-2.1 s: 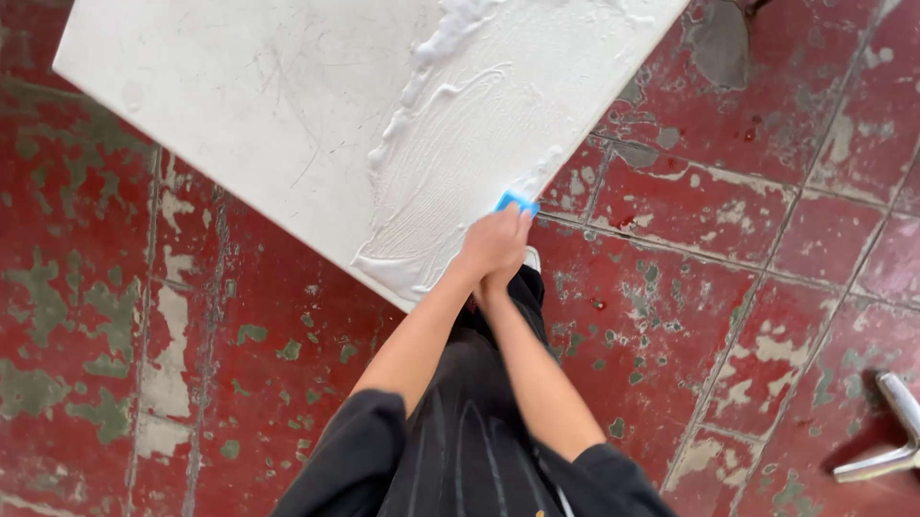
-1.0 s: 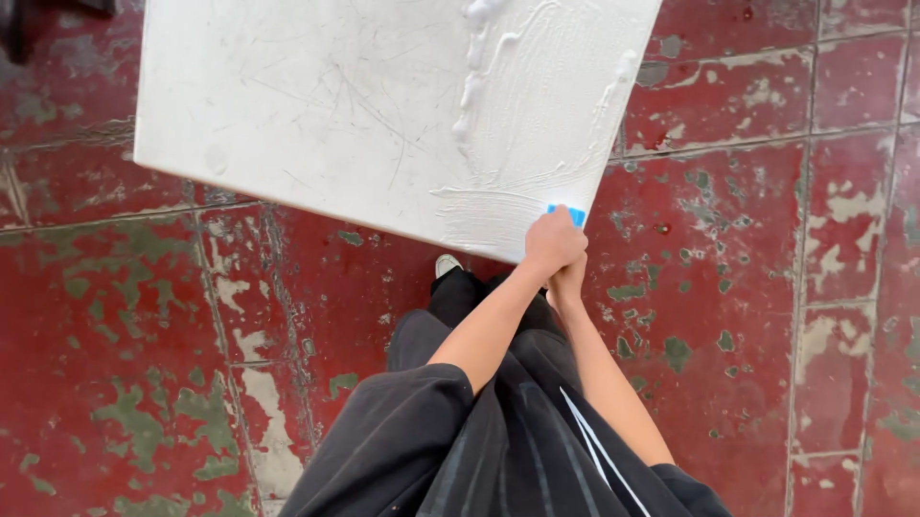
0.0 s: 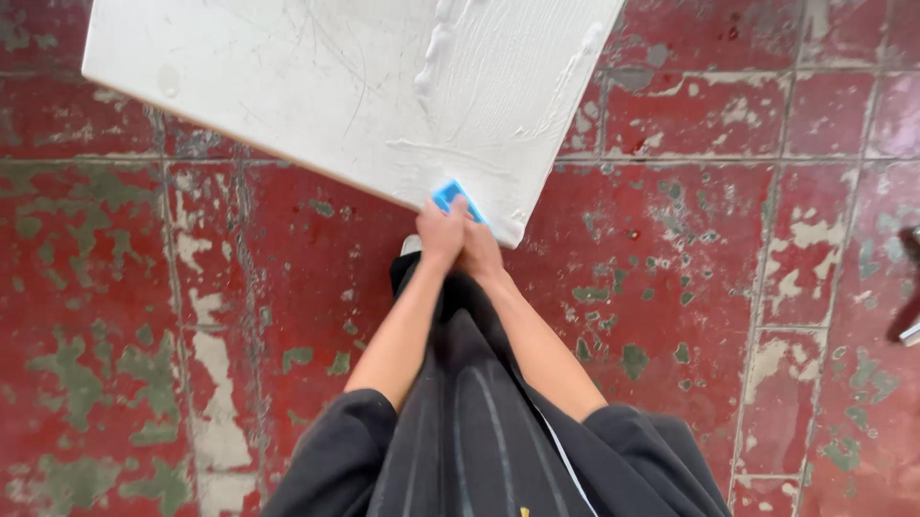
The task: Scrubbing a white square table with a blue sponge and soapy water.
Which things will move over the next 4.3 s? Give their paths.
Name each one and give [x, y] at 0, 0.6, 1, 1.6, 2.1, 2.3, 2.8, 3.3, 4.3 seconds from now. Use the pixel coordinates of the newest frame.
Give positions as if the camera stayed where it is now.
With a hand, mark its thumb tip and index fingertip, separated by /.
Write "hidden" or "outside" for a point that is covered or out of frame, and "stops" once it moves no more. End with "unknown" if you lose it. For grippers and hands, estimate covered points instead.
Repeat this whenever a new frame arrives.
blue scrub brush: [457, 203] [434, 209] [440, 206] [469, 226] [482, 246] [435, 226] [424, 221] [459, 237] [476, 243]
left hand: [462, 197]/[458, 209] [426, 200]/[419, 203] [435, 199]/[422, 204] [460, 221]/[454, 220] [464, 245]/[463, 250] [415, 226]/[418, 233] [405, 218]/[412, 228] [439, 232]/[438, 238] [455, 240]/[455, 246]
right hand: [450, 235]/[447, 223] [423, 234]/[418, 228] [434, 232]/[429, 224] [457, 249]/[454, 247] [461, 270]/[471, 275] [418, 252]/[426, 258] [405, 246]/[411, 247] [444, 261]/[447, 266] [459, 265]/[465, 274]

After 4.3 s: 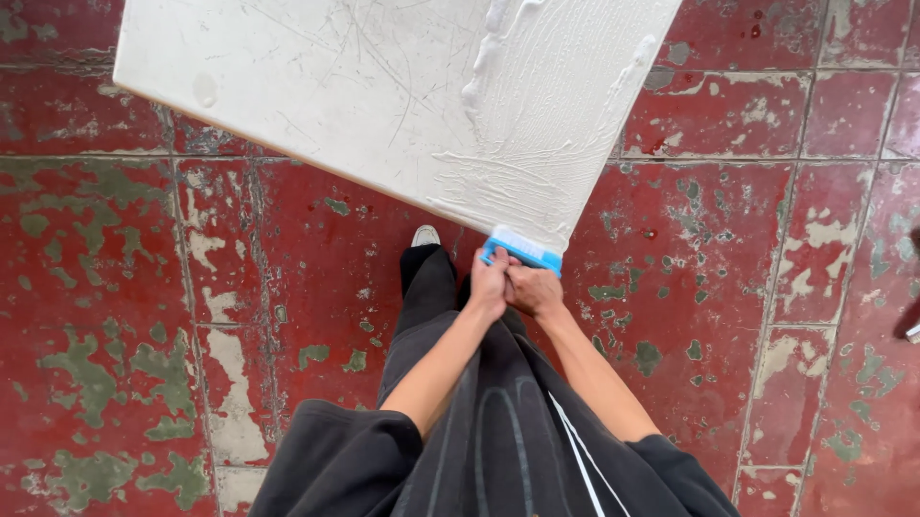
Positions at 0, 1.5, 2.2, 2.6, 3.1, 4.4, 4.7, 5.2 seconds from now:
blue scrub brush: [523, 250] [537, 258] [529, 248] [523, 203] [499, 170] [540, 147] [479, 124] [514, 122]
left hand: [501, 247]/[500, 252] [509, 253]/[508, 258] [509, 245]/[506, 251] [530, 205]/[524, 208] [506, 166]/[507, 180] [547, 143]/[546, 163] [482, 115]/[485, 134] [514, 107]/[525, 126]
right hand: [507, 272]/[512, 281] [517, 281]/[518, 279] [512, 276]/[518, 278] [517, 223]/[515, 221] [491, 198]/[485, 193] [520, 175]/[530, 160] [465, 151]/[458, 147] [511, 135]/[505, 148]

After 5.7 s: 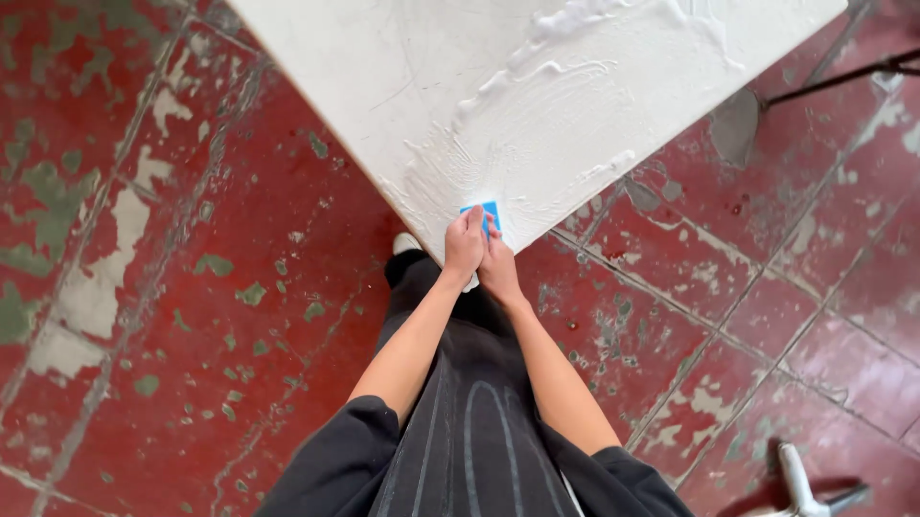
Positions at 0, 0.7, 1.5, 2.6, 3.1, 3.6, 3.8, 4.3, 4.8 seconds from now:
blue scrub brush: [483, 217] [482, 189] [483, 163] [485, 176] [479, 156] [474, 135] [500, 206] [477, 193] [467, 190]
left hand: [478, 200]/[491, 215] [469, 176]/[485, 192] [468, 150]/[485, 162] [474, 166]/[486, 176] [466, 149]/[483, 160] [479, 121]/[489, 134] [525, 205]/[506, 204] [513, 203]/[457, 180] [474, 190]/[456, 186]
right hand: [480, 227]/[476, 229] [468, 215]/[475, 192] [476, 188]/[480, 165] [483, 204]/[481, 179] [478, 186]/[474, 165] [479, 169]/[477, 169] [507, 223]/[503, 221] [485, 229]/[483, 216] [473, 216]/[472, 211]

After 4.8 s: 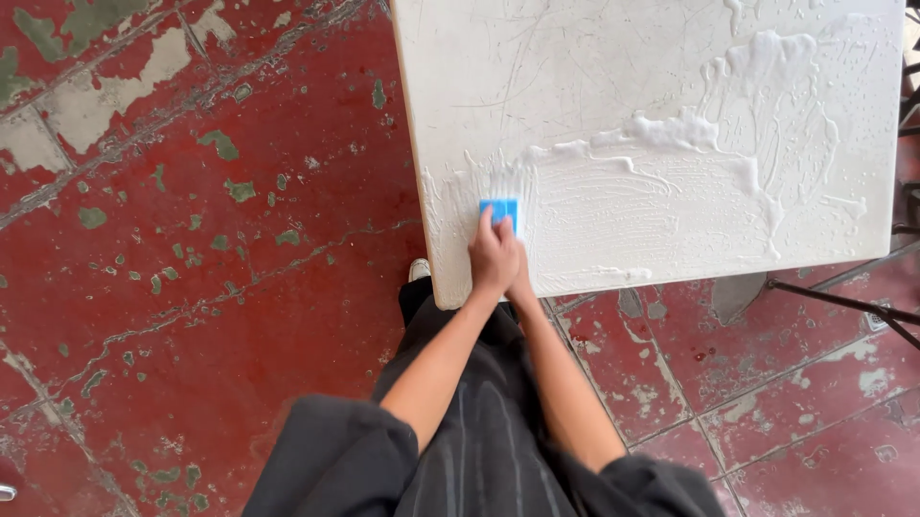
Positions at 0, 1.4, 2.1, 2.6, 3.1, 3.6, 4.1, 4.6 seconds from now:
blue scrub brush: [499, 214] [462, 244] [457, 245] [445, 228] [453, 240] stops
left hand: [506, 219]/[492, 206] [457, 237]/[466, 248] [467, 241]/[449, 243] [454, 226]/[436, 231] [464, 241]/[445, 244] stops
right hand: [490, 238]/[491, 233] [446, 265]/[453, 251] [445, 273]/[445, 261] [431, 264]/[432, 251] [439, 275]/[441, 253] [440, 275]/[443, 257] [436, 269]/[443, 248] [430, 274]/[436, 251]

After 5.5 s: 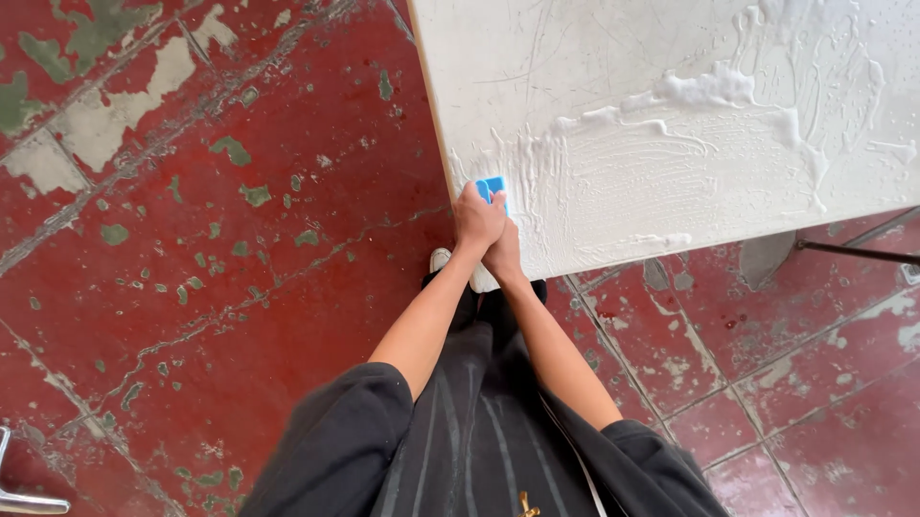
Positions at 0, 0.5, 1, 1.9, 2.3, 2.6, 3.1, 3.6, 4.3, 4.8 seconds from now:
blue scrub brush: [492, 190] [461, 168] [455, 162] [464, 237] [455, 197] [448, 199] [460, 179] [458, 190] [488, 168] [502, 164]
left hand: [501, 195]/[484, 195] [472, 166]/[455, 174] [460, 160]/[445, 172] [441, 224]/[440, 237] [434, 182]/[435, 191] [422, 182]/[426, 193] [469, 177]/[454, 181] [469, 189]/[451, 191] [500, 170]/[482, 172] [513, 169]/[494, 174]
right hand: [471, 231]/[477, 217] [445, 206]/[449, 198] [444, 201]/[445, 185] [448, 260]/[451, 257] [438, 215]/[442, 220] [430, 215]/[432, 218] [447, 219]/[451, 194] [442, 231]/[447, 212] [475, 208]/[477, 198] [487, 208]/[491, 200]

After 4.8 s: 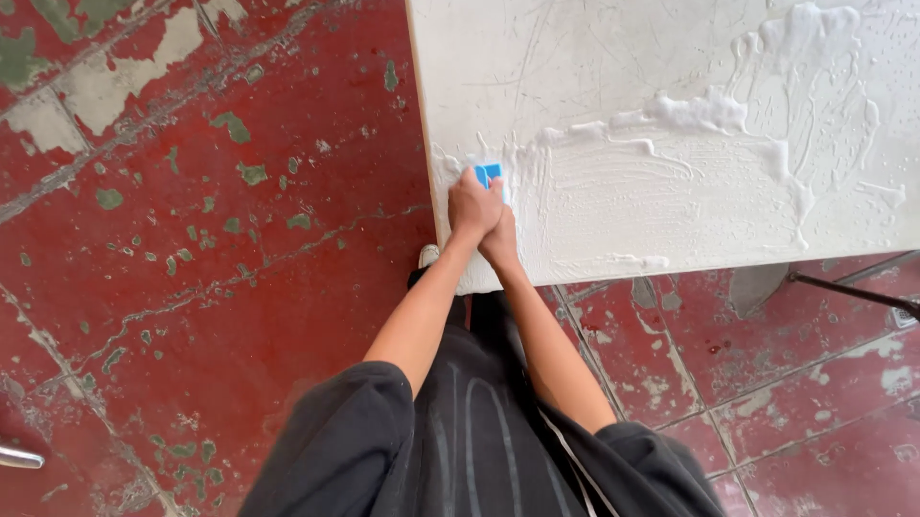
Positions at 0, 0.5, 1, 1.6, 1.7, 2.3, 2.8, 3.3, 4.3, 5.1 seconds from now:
blue scrub brush: [489, 177] [496, 182] [507, 192] [526, 227] [531, 243] [538, 227] [563, 234] [539, 218] [525, 218] [531, 229]
left hand: [498, 183]/[480, 186] [507, 190]/[491, 195] [519, 199]/[499, 202] [539, 229]/[517, 228] [544, 245]/[524, 247] [547, 232]/[535, 230] [576, 237]/[559, 232] [548, 223]/[532, 223] [525, 231]/[518, 219] [528, 243]/[527, 229]
right hand: [471, 219]/[476, 211] [473, 230]/[479, 218] [488, 232]/[493, 222] [510, 258]/[517, 236] [512, 274]/[513, 258] [530, 253]/[530, 240] [550, 253]/[551, 244] [525, 249]/[526, 238] [496, 227]/[503, 223] [507, 240]/[506, 234]

